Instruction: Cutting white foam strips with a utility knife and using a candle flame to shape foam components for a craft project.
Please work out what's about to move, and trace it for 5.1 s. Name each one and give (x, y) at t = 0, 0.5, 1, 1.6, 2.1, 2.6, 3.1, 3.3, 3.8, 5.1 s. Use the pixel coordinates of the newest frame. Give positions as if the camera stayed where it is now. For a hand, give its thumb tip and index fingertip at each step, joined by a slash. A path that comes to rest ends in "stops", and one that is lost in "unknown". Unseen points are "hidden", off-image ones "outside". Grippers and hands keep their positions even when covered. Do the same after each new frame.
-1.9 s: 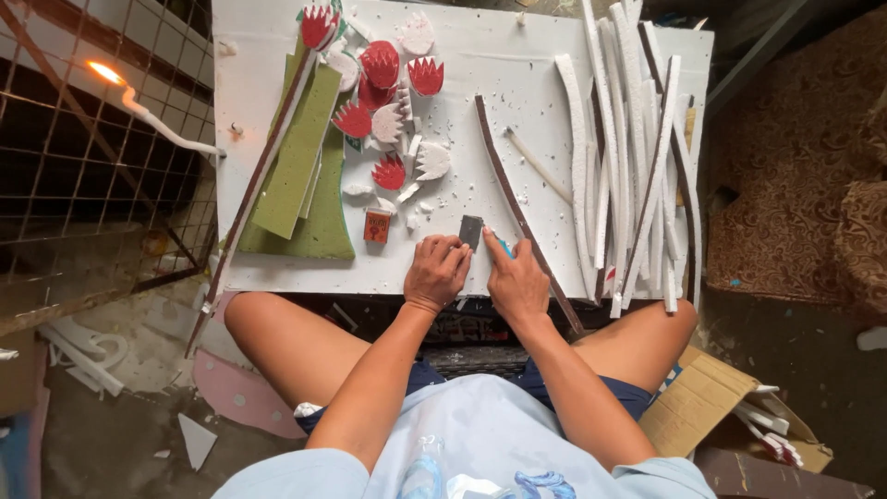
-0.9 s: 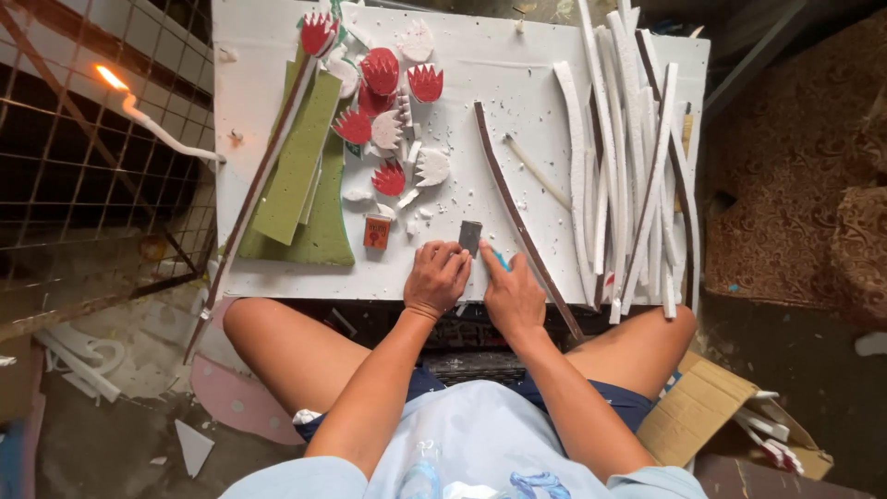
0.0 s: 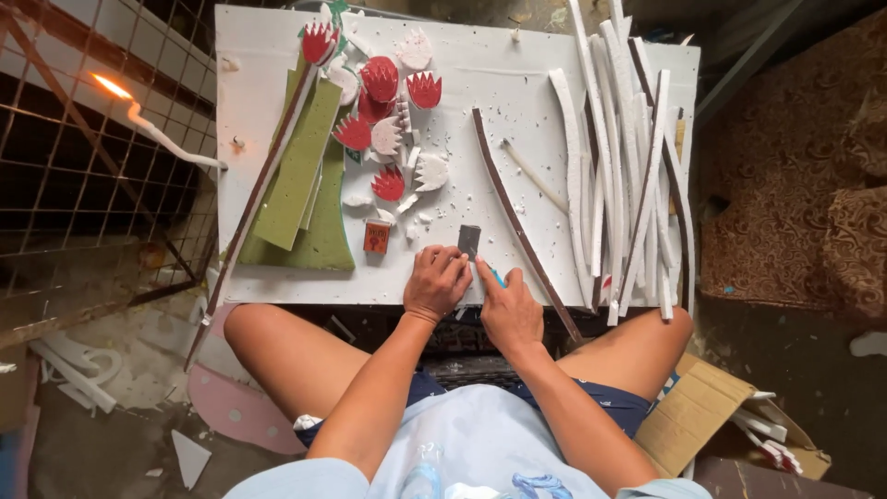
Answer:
blue utility knife: (499, 279) (507, 264) (512, 271) (518, 271) (519, 268) (520, 267) (523, 265) (521, 266) (519, 263) (520, 293)
left hand: (466, 259)/(465, 261) (463, 261)/(466, 256) (462, 260)/(466, 256) (462, 262)/(464, 262) (462, 262)/(464, 261) (463, 262)/(464, 260) (463, 262)/(463, 262) (463, 262)/(463, 261) (464, 263)/(464, 260) (453, 247)/(465, 235)
right hand: (493, 284)/(479, 257) (506, 270)/(507, 247) (503, 274)/(484, 246) (506, 275)/(484, 251) (507, 276)/(487, 254) (506, 273)/(487, 250) (511, 270)/(491, 250) (507, 270)/(488, 249) (507, 269)/(487, 246) (505, 295)/(486, 267)

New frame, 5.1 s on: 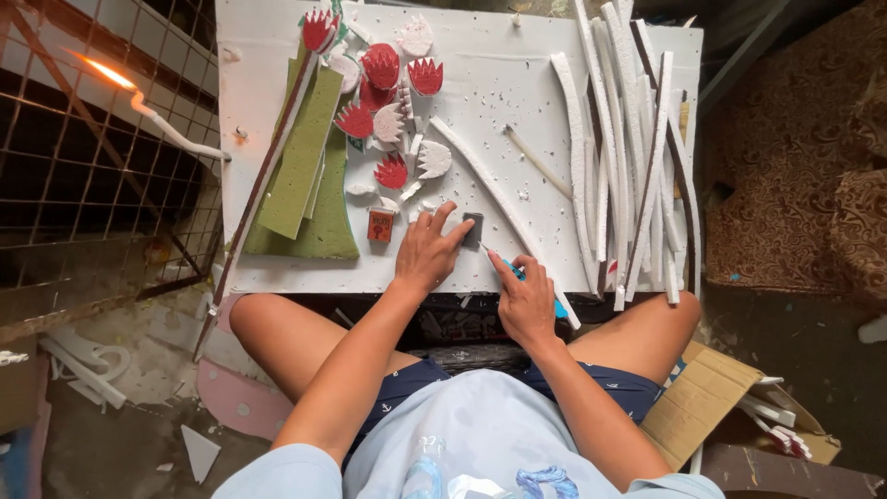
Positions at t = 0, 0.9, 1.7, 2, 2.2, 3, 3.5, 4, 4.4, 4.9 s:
blue utility knife: (524, 277) (525, 266) (535, 262) (551, 261) (532, 273) (524, 271) (524, 271) (529, 258) (523, 255) (517, 273)
long white foam strip with one brown side: (510, 215) (509, 214) (511, 202) (522, 196) (529, 199) stops
left hand: (455, 233)/(467, 220) (451, 241)/(458, 232) stops
right hand: (508, 280)/(489, 252) (510, 274)/(485, 252) (523, 267)/(494, 249) (534, 265)/(505, 245) (519, 275)/(492, 253) (509, 281)/(477, 259) (508, 278)/(479, 256) (510, 266)/(480, 246) (509, 269)/(477, 249) (495, 261)/(496, 257)

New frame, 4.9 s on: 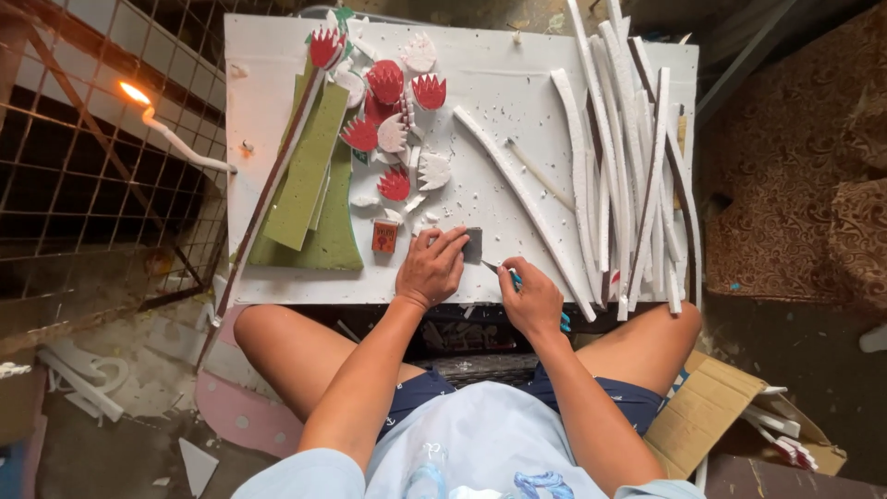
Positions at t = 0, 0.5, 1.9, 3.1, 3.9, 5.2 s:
blue utility knife: (523, 284) (521, 274) (527, 251) (523, 268) (524, 275) (490, 256)
right hand: (500, 272)/(501, 268) (485, 257)/(503, 264) (516, 242)/(513, 244) (507, 273)/(480, 249) (507, 277)/(489, 247) (472, 258)/(482, 249)

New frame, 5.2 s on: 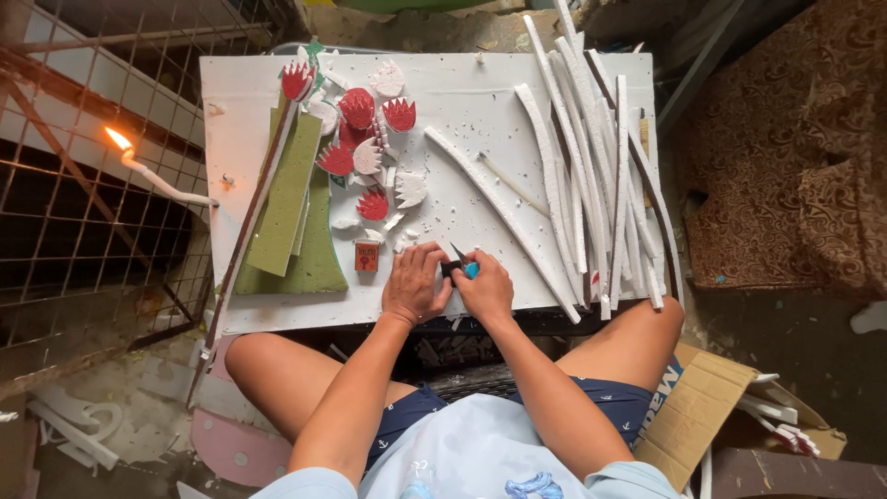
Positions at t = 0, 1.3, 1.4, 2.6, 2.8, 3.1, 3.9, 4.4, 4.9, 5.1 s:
blue utility knife: (471, 270) (512, 284) (507, 288) (495, 277) (491, 273) (492, 270) (466, 202) stops
small dark gray sharpening stone: (452, 268) (532, 122) stops
long white foam strip with one brown side: (510, 220) (479, 244) (472, 249) (467, 242) (467, 238) stops
left hand: (447, 278)/(444, 260) (454, 253)/(459, 242) (459, 248)/(464, 235) (458, 226)/(453, 203) (446, 208)/(448, 180) (455, 210)/(451, 181) stops
right hand: (454, 273)/(463, 264) (485, 259)/(478, 249) (479, 266)/(469, 256) (490, 289)/(502, 251) (484, 284)/(489, 262) (485, 280)/(489, 260) (468, 218)/(469, 191) stops

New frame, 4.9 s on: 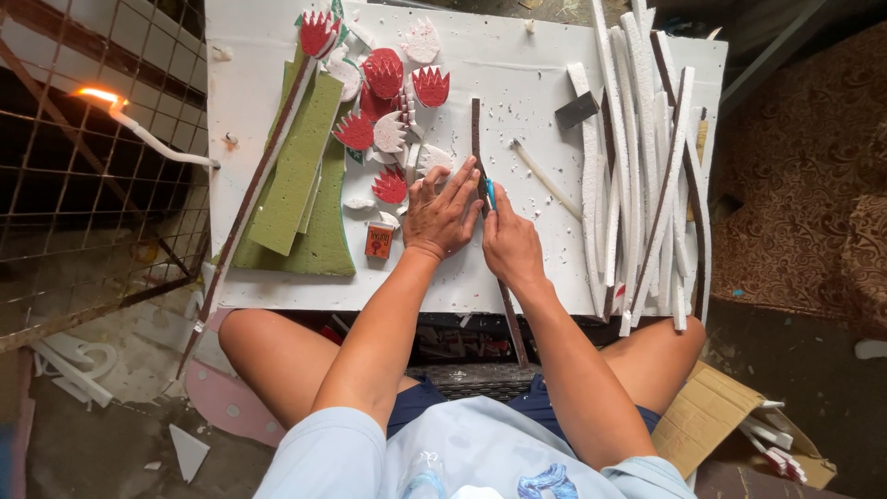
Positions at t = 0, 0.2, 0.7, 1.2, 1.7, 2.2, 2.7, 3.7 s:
blue utility knife: (491, 198) (493, 199) (491, 200) (494, 201) (494, 206) (495, 206) (496, 215) (529, 249)
long white foam strip with one brown side: (492, 233) (492, 231) (491, 234) (494, 232) (492, 231) (492, 230) (491, 231) (476, 241)
right hand: (493, 217)/(491, 185) (495, 220)/(495, 190) (492, 221)/(491, 189) (496, 223)/(494, 190) (497, 225)/(495, 193) (497, 228)/(495, 197) (501, 237)/(498, 207) (513, 258)/(523, 249)

